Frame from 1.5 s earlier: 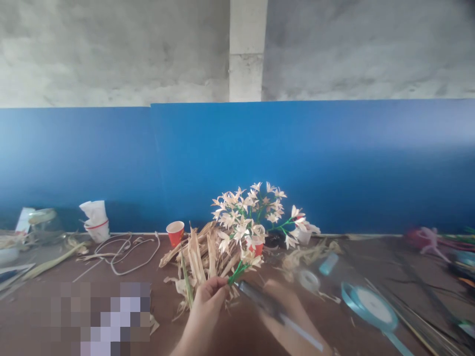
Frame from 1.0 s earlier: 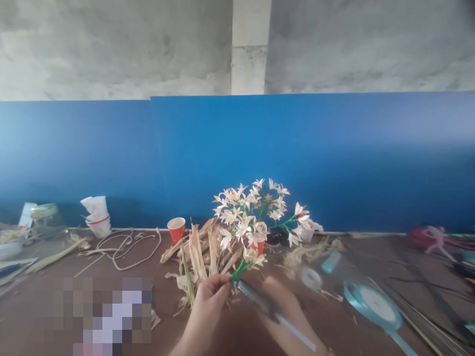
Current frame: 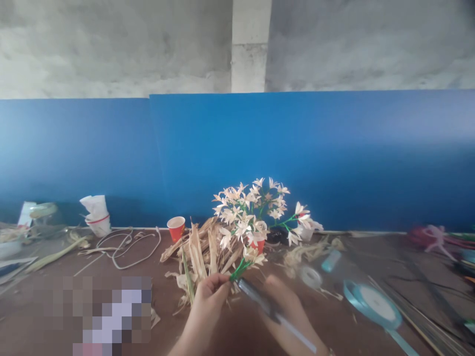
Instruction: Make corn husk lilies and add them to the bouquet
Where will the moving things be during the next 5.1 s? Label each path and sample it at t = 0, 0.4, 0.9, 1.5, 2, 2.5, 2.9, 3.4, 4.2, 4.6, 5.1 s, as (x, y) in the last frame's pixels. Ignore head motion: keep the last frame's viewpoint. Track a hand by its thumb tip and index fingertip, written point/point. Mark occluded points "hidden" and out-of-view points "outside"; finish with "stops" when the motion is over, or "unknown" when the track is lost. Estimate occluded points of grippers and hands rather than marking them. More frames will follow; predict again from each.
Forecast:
corn husk lily sprig with green stems: (243, 265) (237, 261) (251, 272) (257, 283) (264, 295) (271, 309) (277, 321) (276, 323) (255, 283) (247, 269) (254, 264)
black hot glue gun: (262, 300) (290, 289) (309, 289) (329, 290) stops
left hand: (234, 283)/(233, 289) (229, 278)/(225, 284) (238, 288)/(234, 294) (240, 296)/(238, 307) (237, 304)/(241, 315) (240, 318)/(248, 321) (249, 320)/(253, 327) (255, 321)/(261, 333) (246, 312)/(256, 324) (238, 283)/(235, 297) (246, 283)/(241, 295)
right hand: (259, 301)/(258, 305) (301, 298)/(292, 295) (304, 291)/(290, 277) (255, 298)/(253, 308) (260, 312)/(257, 321) (264, 311)/(258, 319) (263, 317)/(261, 321) (255, 314)/(264, 325) (264, 306)/(259, 318) (275, 262)/(262, 262) (253, 272)/(253, 276)

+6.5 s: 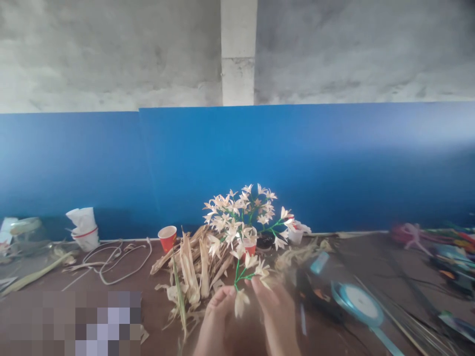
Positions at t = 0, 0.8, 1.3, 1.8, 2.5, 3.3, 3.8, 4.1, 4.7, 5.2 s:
corn husk lily sprig with green stems: (243, 277) (250, 295) (250, 300) (235, 275) (253, 297) (236, 273) stops
left hand: (236, 288)/(235, 301) (239, 311)/(240, 318) (244, 314)/(241, 325) (234, 286)/(232, 300) (249, 319)/(242, 331) (238, 288)/(235, 302) (235, 290)/(235, 303) stops

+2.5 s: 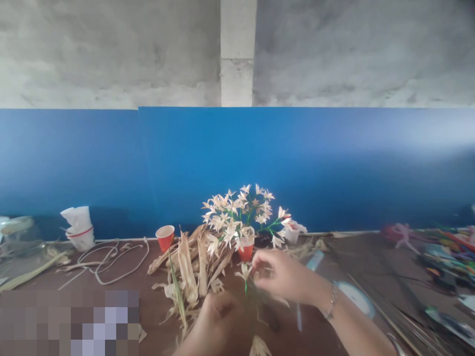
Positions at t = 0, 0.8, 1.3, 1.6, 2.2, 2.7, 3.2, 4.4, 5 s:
corn husk lily sprig with green stems: (251, 295) (234, 271) (234, 271) (233, 272) (235, 272) (235, 271) (231, 265) (225, 271) (229, 276)
left hand: (248, 316)/(241, 327) (236, 286)/(234, 299) (234, 288)/(234, 301) (232, 286)/(232, 297) (233, 290)/(234, 299) (232, 288)/(233, 299) (230, 278)/(231, 286) (229, 282)/(228, 288) (236, 291)/(232, 292)
right hand: (263, 280)/(256, 277) (251, 268)/(248, 266) (247, 271)/(250, 273) (253, 272)/(252, 273) (245, 264)/(243, 271) (244, 265)/(246, 277) (252, 249)/(244, 254) (235, 311)/(236, 319) (234, 306)/(236, 310)

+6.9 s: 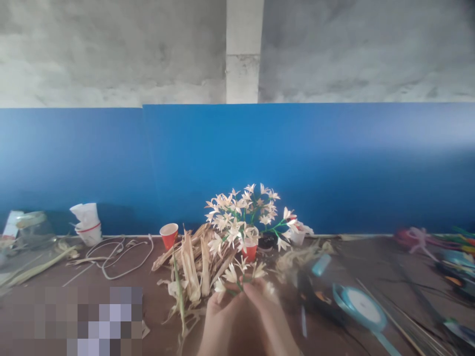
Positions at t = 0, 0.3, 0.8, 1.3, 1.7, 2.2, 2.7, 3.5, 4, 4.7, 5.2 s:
corn husk lily sprig with green stems: (240, 280) (244, 272) (247, 260) (254, 257) (252, 255) (252, 259) (260, 254) (248, 259) (237, 250) (272, 216) (251, 184)
left hand: (246, 293)/(244, 291) (244, 279)/(242, 279) (246, 270)/(245, 266) (237, 258)/(223, 246) (252, 264)/(247, 279) (250, 265)/(249, 278) (223, 256)/(240, 254) (255, 269)/(253, 271) (244, 260)/(241, 260) (247, 261)/(242, 250) (229, 252)/(227, 246)
right hand: (246, 285)/(244, 282) (248, 269)/(249, 273) (254, 258)/(255, 262) (259, 255)/(259, 259) (253, 264)/(254, 270) (255, 266)/(259, 271) (271, 254)/(267, 256) unknown

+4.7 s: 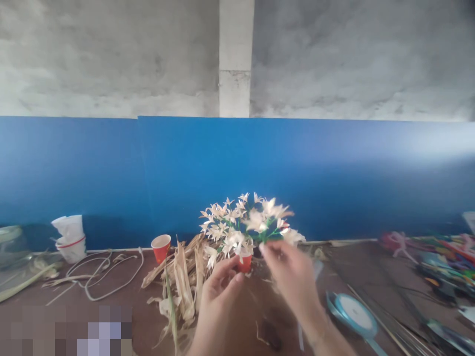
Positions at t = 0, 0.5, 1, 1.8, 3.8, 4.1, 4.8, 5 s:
corn husk lily sprig with green stems: (266, 225) (245, 193) (243, 211) (247, 216) (245, 223) (224, 235) (223, 254) (226, 257)
scissors with dark handles: (263, 320) (263, 320) (263, 320) (263, 320) (263, 320) (263, 320) (256, 313) (253, 313)
left hand: (242, 272)/(238, 260) (225, 263)/(222, 257) (224, 264)/(222, 259) (224, 265)/(221, 259) (241, 275)/(240, 277) (229, 281)/(231, 279) (221, 307)/(221, 308) (223, 313)/(223, 314)
right hand: (263, 247)/(260, 250) (246, 204)/(244, 208) (243, 221)/(244, 220) (257, 232)/(255, 237) (261, 255)/(254, 249) unknown

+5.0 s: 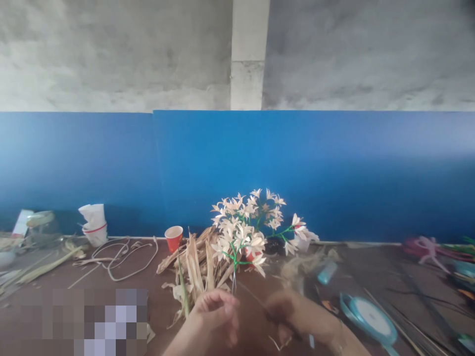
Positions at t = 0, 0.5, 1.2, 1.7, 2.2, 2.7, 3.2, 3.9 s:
corn husk lily sprig with green stems: (237, 251) (231, 252) (229, 255) (231, 258) (235, 258) (226, 275) (224, 280) (226, 281)
scissors with dark handles: (266, 308) (255, 292) (253, 297) (249, 297) (247, 295) (249, 300) (243, 306) (245, 308)
left hand: (234, 304)/(234, 306) (237, 308)/(237, 310) (234, 310)/(235, 315) (239, 314)/(241, 318) (248, 321)/(245, 324) (234, 293)/(236, 299) (239, 297)/(232, 298) (240, 303)/(233, 303)
right hand: (276, 331)/(265, 322) (277, 312)/(259, 291) (270, 317)/(254, 295) (268, 316)/(252, 296) (256, 306)/(249, 296) (264, 319)/(250, 310) (263, 328)/(247, 315) (264, 334)/(246, 314)

